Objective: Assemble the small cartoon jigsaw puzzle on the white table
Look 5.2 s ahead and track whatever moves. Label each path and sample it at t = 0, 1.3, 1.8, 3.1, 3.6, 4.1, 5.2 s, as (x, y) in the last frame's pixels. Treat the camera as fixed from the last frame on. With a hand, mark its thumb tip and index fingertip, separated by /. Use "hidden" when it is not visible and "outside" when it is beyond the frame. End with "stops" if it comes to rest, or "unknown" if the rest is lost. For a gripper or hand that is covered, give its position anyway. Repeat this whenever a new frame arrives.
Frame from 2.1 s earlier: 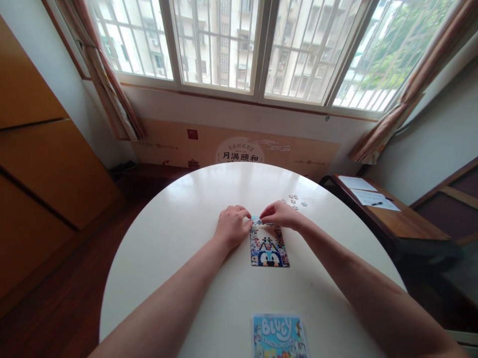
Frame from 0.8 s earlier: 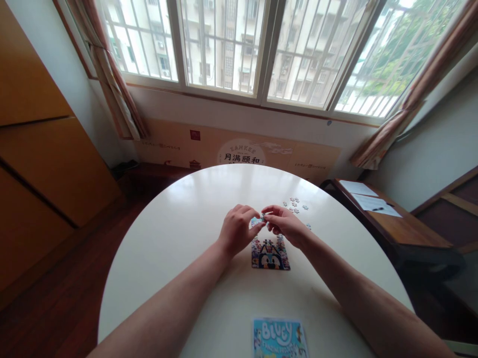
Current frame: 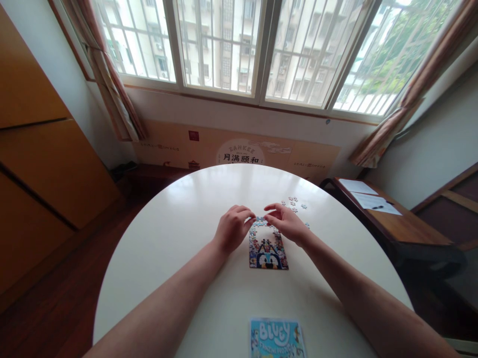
small light-blue jigsaw piece: (258, 219) (256, 224) (260, 222) (267, 224) (267, 224) (267, 224) hidden
small blue patterned jigsaw piece: (304, 207) (304, 207) (304, 207) (303, 206) (310, 212) (276, 225) (263, 226)
left hand: (254, 219)/(256, 221) (252, 226)/(254, 227) (247, 225)/(257, 225) (247, 227)/(257, 229) (251, 227)/(263, 228) (252, 230)/(262, 234) (250, 230)/(262, 232)
right hand: (263, 217)/(263, 213) (262, 229)/(256, 230) (276, 226)/(261, 228) (307, 208)/(302, 205) (309, 215)/(309, 213) (276, 227)/(275, 224) (267, 226)/(265, 225)

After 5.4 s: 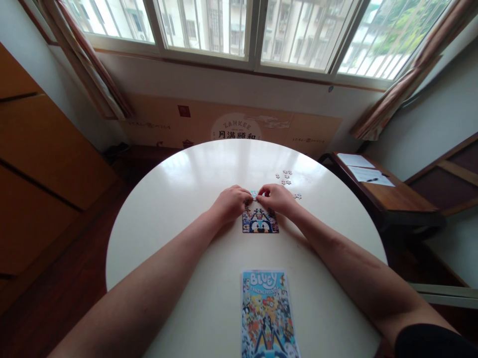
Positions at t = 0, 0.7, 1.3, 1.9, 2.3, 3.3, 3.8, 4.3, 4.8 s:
small blue multicolored jigsaw piece: (299, 196) (299, 196) (298, 196) (305, 200) (273, 195) (266, 196) (262, 197) stops
right hand: (258, 198)/(259, 198) (299, 169)/(298, 173) (300, 197)/(297, 194) (304, 201)/(306, 197) (279, 199)/(270, 196) (268, 196)/(265, 194) (265, 196)/(262, 195) (265, 199)/(261, 199) (266, 199)/(259, 199)

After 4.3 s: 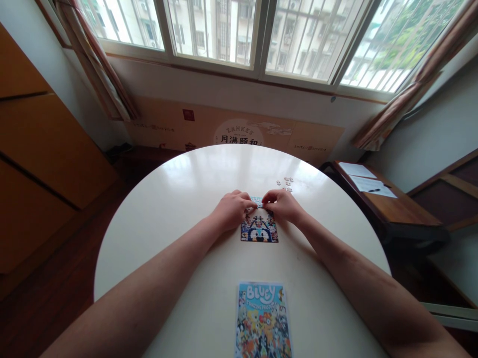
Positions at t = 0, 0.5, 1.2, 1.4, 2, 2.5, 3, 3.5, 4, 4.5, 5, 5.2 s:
left hand: (247, 210)/(257, 211) (248, 210)/(259, 207) (248, 210)/(259, 207) (249, 210)/(259, 208) (247, 208)/(261, 201) (250, 210)/(260, 206) (229, 192)/(236, 186) (223, 182)/(228, 187) (220, 178)/(224, 199) (225, 183)/(228, 202) stops
right hand: (265, 206)/(262, 206) (267, 206)/(259, 206) (268, 207)/(266, 210) (269, 207)/(265, 210) (275, 205)/(265, 209) (279, 208)/(265, 209) (276, 211)/(267, 211) (309, 186)/(297, 181) (297, 201)/(292, 198) (299, 205)/(297, 203) stops

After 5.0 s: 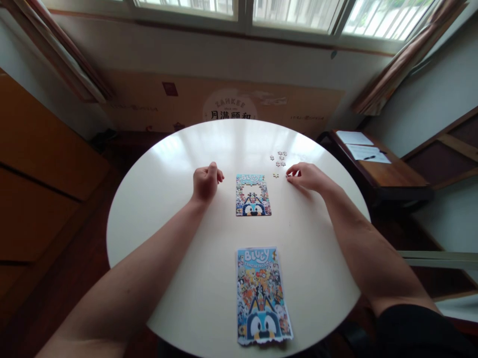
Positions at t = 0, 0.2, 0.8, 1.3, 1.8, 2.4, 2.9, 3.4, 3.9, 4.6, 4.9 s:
small multicolored jigsaw piece: (280, 152) (280, 152) (280, 152) (280, 152) (280, 152) (280, 152) (280, 152) (280, 152) (278, 154) (267, 145) (253, 178)
left hand: (214, 163)/(219, 181) (214, 163)/(219, 181) (213, 163)/(218, 181) (214, 162)/(220, 181) (212, 162)/(217, 181) (211, 162)/(215, 181) (210, 162)/(214, 180) (212, 162)/(216, 181) (212, 163)/(218, 182) (215, 162)/(222, 181) (234, 173)/(234, 182)
right hand: (289, 178)/(287, 176) (288, 177)/(285, 176) (289, 178)/(284, 176) (290, 178)/(285, 177) (299, 164)/(294, 162) (295, 164)/(291, 158) (291, 166)/(284, 161) (288, 160)/(284, 156) (278, 155)/(280, 154) (269, 149)/(273, 146) (257, 182)/(257, 176)

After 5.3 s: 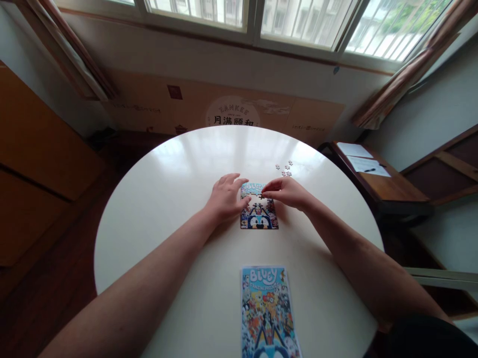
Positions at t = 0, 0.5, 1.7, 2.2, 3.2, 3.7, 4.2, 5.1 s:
left hand: (248, 197)/(247, 182) (252, 204)/(251, 186) (255, 198)/(253, 199) (250, 191)/(251, 193) (252, 196)/(253, 194) (253, 203)/(254, 203) (253, 207)/(255, 203) (255, 207)/(258, 205)
right hand: (262, 196)/(261, 196) (260, 197)/(259, 193) (260, 196)/(257, 192) (256, 196)/(262, 194) (259, 200)/(256, 199) (262, 203)/(259, 206) stops

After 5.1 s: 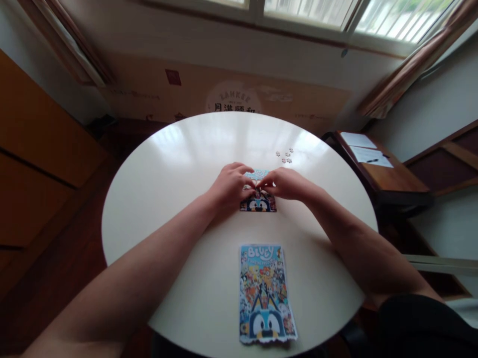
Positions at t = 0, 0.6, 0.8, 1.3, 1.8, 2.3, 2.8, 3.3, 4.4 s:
small orange patterned jigsaw piece: (284, 160) (284, 160) (284, 160) (284, 160) (284, 160) (284, 160) (283, 162) (283, 168) (255, 178)
left hand: (253, 193)/(256, 192) (252, 192)/(255, 192) (253, 192)/(255, 192) (252, 193)/(258, 189) (250, 192)/(255, 191) (242, 174)/(244, 176) (237, 170)/(241, 171) (238, 171)/(241, 172) (243, 183)/(248, 181)
right hand: (265, 191)/(257, 193) (273, 185)/(263, 184) (286, 163)/(280, 162) (307, 152)/(303, 150) (302, 160)/(296, 157) (285, 163)/(280, 160) (282, 166)/(282, 166) (286, 169)/(284, 169) (258, 181)/(255, 178)

